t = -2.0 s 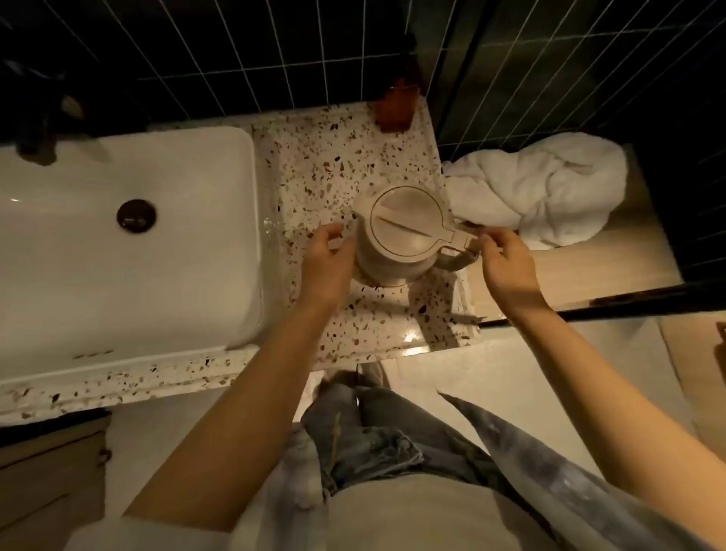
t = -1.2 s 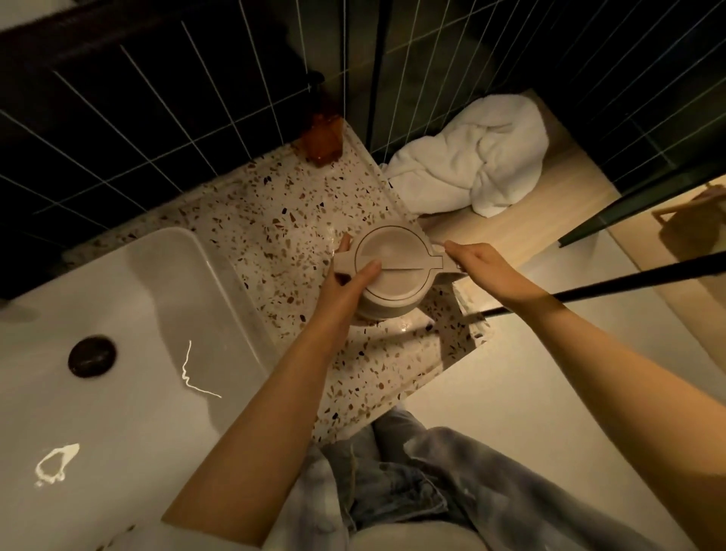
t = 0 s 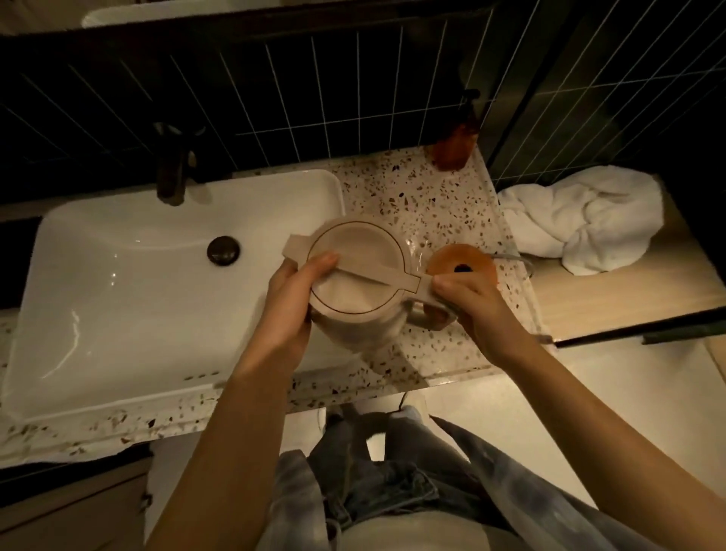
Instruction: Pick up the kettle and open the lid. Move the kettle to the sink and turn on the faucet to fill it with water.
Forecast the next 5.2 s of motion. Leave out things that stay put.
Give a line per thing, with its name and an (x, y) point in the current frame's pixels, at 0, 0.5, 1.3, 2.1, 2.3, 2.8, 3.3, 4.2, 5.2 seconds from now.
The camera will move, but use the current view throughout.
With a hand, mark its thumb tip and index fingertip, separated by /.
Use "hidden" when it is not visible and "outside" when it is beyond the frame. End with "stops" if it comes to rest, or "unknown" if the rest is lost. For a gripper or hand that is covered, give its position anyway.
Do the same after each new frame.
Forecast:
beige electric kettle with hinged lid: (358, 283) (331, 305) (333, 300) (325, 297) (326, 298) (318, 295) (336, 299) (253, 273) (183, 229)
left hand: (335, 255)/(333, 243) (316, 272)/(317, 257) (316, 267)/(316, 255) (314, 251)/(312, 238) (320, 257)/(313, 230) (370, 274)/(360, 223) (297, 264)/(282, 219) (224, 262)/(230, 244) (164, 214)/(160, 209)
right hand: (432, 274)/(433, 317) (401, 320)/(386, 343) (402, 328)/(409, 359) (396, 311)/(394, 344) (397, 309)/(399, 343) (395, 303)/(399, 341) (404, 306)/(408, 340) (316, 257)/(322, 290) (229, 199)/(224, 218)

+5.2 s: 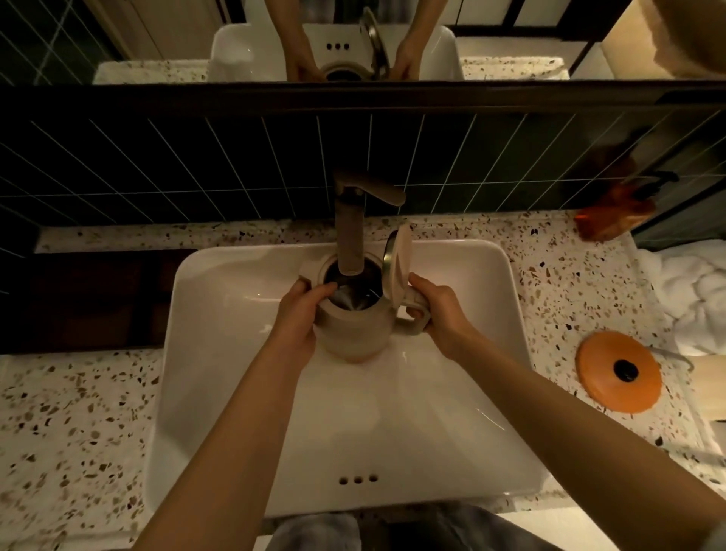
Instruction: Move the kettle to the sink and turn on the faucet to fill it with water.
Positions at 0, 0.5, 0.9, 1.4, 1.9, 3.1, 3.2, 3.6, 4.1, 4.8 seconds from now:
left hand: (334, 286)/(330, 280) (334, 295)/(326, 297) (361, 232)/(363, 198) (396, 208)/(390, 184) (379, 188)/(365, 155) (313, 288)/(315, 287) stops
right hand: (408, 276)/(402, 298) (411, 292)/(402, 305) (412, 292)/(419, 305) (412, 285)/(419, 300) (414, 284)/(419, 301) (411, 286)/(415, 302) stops

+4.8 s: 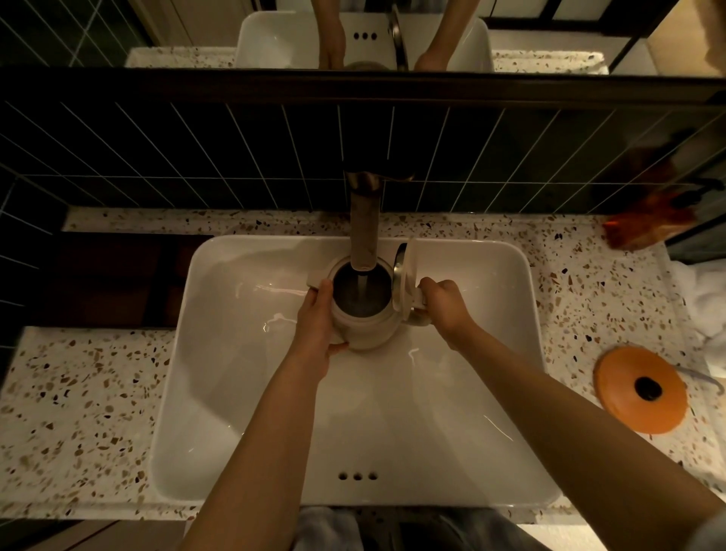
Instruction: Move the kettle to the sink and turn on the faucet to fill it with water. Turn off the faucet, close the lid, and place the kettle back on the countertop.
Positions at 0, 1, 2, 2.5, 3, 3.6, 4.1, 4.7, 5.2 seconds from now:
beige electric kettle with hinged lid: (365, 302) (367, 302) (367, 301) (366, 301) (366, 301) (367, 301) (363, 300) (380, 359) (543, 480)
metal faucet lever: (379, 176) (379, 176) (379, 176) (379, 176) (383, 176) (387, 189) stops
left hand: (327, 280)/(329, 280) (329, 278)/(329, 278) (334, 276)/(335, 277) (336, 222)/(336, 194) (377, 205)/(394, 171) (362, 224)/(362, 182) (308, 274)/(335, 275) (336, 343)/(346, 334) (473, 452)/(481, 414)
right hand: (424, 286)/(424, 300) (425, 286)/(425, 301) (423, 282)/(424, 299) (427, 280)/(426, 294) (427, 278)/(428, 293) (428, 279)/(430, 294) (426, 284)/(427, 298) (443, 348)/(438, 379) (653, 449)/(624, 458)

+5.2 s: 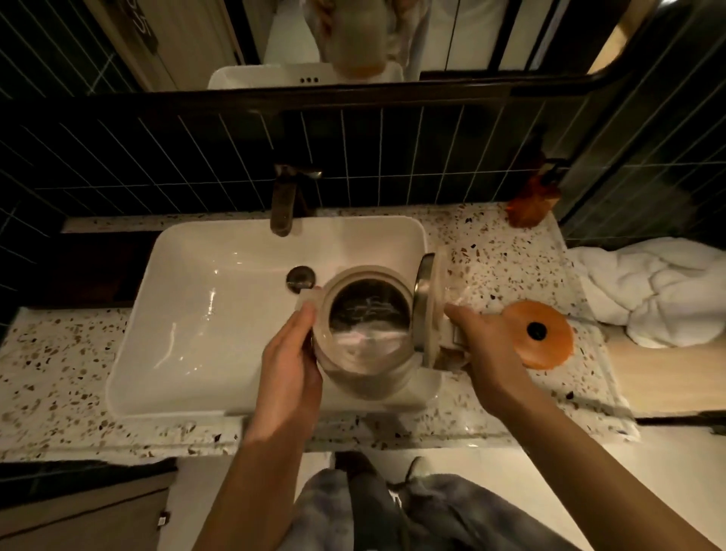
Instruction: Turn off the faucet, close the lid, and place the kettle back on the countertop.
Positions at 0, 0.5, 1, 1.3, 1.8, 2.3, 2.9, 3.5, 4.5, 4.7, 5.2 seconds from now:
beige electric kettle with hinged lid: (369, 332) (452, 376) (446, 369) (437, 361) (460, 364) (446, 366) (456, 365) (603, 313) (576, 316) (575, 314) (581, 317)
left hand: (309, 304)/(331, 295) (393, 345)/(426, 341) (406, 337)/(411, 324) (572, 345)/(538, 295) (466, 351)/(451, 302) (441, 365)/(413, 302) (442, 364)/(422, 326) (593, 317)/(552, 292) (570, 315)/(535, 298) (572, 309)/(537, 294) (574, 312)/(539, 294)
right hand: (438, 302)/(431, 319) (524, 357)/(513, 378) (514, 361)/(504, 386) (513, 357)/(501, 393) (507, 360)/(499, 384) (514, 360)/(538, 391) (523, 352)/(512, 378) (682, 293)/(718, 329) (630, 308)/(657, 325) (628, 302)/(652, 322) (644, 301)/(633, 318)

